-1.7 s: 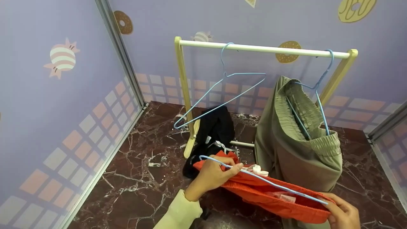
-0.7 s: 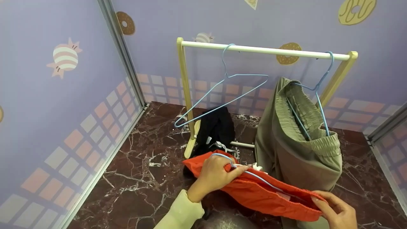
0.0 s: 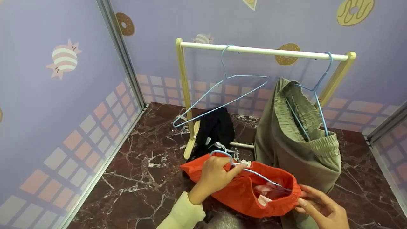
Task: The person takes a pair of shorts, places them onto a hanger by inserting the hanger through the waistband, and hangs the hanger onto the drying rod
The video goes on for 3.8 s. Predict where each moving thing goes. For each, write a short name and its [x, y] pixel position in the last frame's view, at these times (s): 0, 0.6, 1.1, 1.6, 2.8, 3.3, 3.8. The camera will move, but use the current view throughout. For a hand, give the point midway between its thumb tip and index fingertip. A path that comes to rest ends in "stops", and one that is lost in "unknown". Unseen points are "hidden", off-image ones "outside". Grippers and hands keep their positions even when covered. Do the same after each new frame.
light blue wire hanger: [245, 170] [242, 169] [242, 171] [244, 178] [245, 177] [249, 177] [253, 179]
left hand: [233, 167] [230, 166] [229, 167] [232, 173] [230, 173] [225, 167] [218, 160]
right hand: [299, 189] [299, 187] [288, 197] [279, 210] unknown

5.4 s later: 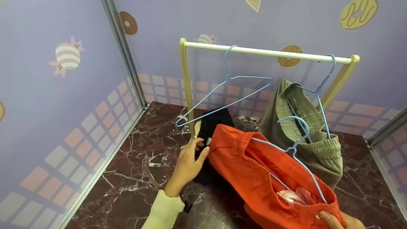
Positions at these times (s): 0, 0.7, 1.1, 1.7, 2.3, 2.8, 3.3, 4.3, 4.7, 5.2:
orange-red shorts: [270, 181] [285, 166] [286, 160] [284, 148] [276, 135] [268, 131] [266, 128] [263, 133] [263, 133] [260, 128]
light blue wire hanger: [285, 162] [302, 143] [307, 133] [301, 122] [294, 108] [284, 102] [279, 100] [274, 105] stops
black drawstring shorts: [207, 135] [207, 135] [207, 135] [207, 135] [215, 149] [214, 149] [217, 151] [218, 152] stops
left hand: [204, 142] [206, 157] [204, 158] [197, 156] [194, 165] [197, 163] [208, 164] [217, 164] [221, 165] [224, 166]
right hand: [313, 202] [329, 196] [326, 192] [314, 171] [300, 153] [290, 144] [285, 133] [277, 139] [274, 147] [270, 169]

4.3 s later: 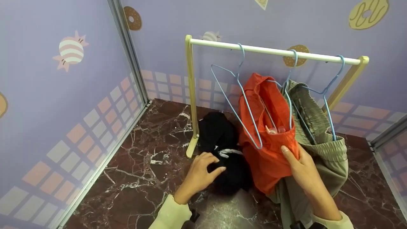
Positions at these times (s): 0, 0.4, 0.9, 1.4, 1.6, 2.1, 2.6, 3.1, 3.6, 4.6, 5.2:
black drawstring shorts: [225, 153] [225, 153] [225, 154] [224, 153] [223, 154] [224, 156] [222, 158] [222, 159] [223, 160] [226, 163] [231, 173]
left hand: [220, 163] [224, 164] [227, 166] [232, 168] [235, 170] [243, 174] [249, 184] [250, 183] [247, 175] [239, 171] [231, 166]
right hand: [281, 140] [278, 147] [274, 169] [256, 180] [249, 176] [244, 174] [243, 174] [249, 175] [251, 173] [252, 177] [264, 175]

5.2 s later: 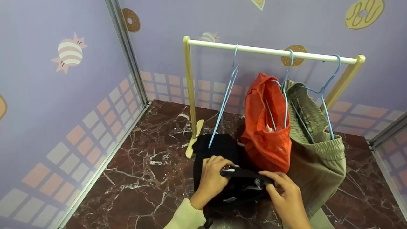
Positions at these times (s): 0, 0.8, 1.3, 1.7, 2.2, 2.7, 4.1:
black drawstring shorts: [230, 173] [234, 173] [235, 173] [237, 177] [237, 178] [233, 179] [228, 182]
left hand: [230, 165] [214, 162] [215, 167] [218, 163] [216, 160] [214, 161] [218, 160]
right hand: [262, 175] [281, 169] [283, 170] [276, 174] [274, 177] [266, 181] [244, 163]

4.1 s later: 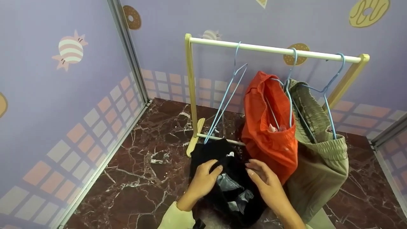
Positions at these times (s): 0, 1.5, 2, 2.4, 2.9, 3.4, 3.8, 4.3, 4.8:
light blue wire hanger: [230, 93] [230, 93] [230, 93] [230, 93] [231, 93] [233, 92] [234, 90] [239, 92] [239, 93]
right hand: [245, 162] [219, 132] [209, 124] [212, 122] [211, 123] [221, 124] [223, 125] [228, 130] [231, 133]

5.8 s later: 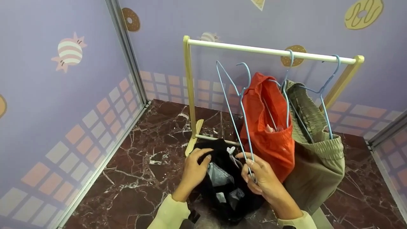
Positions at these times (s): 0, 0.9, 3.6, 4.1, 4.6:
light blue wire hanger: [237, 112] [247, 138] hidden hidden [238, 189]
right hand: [239, 156] [262, 181] unknown

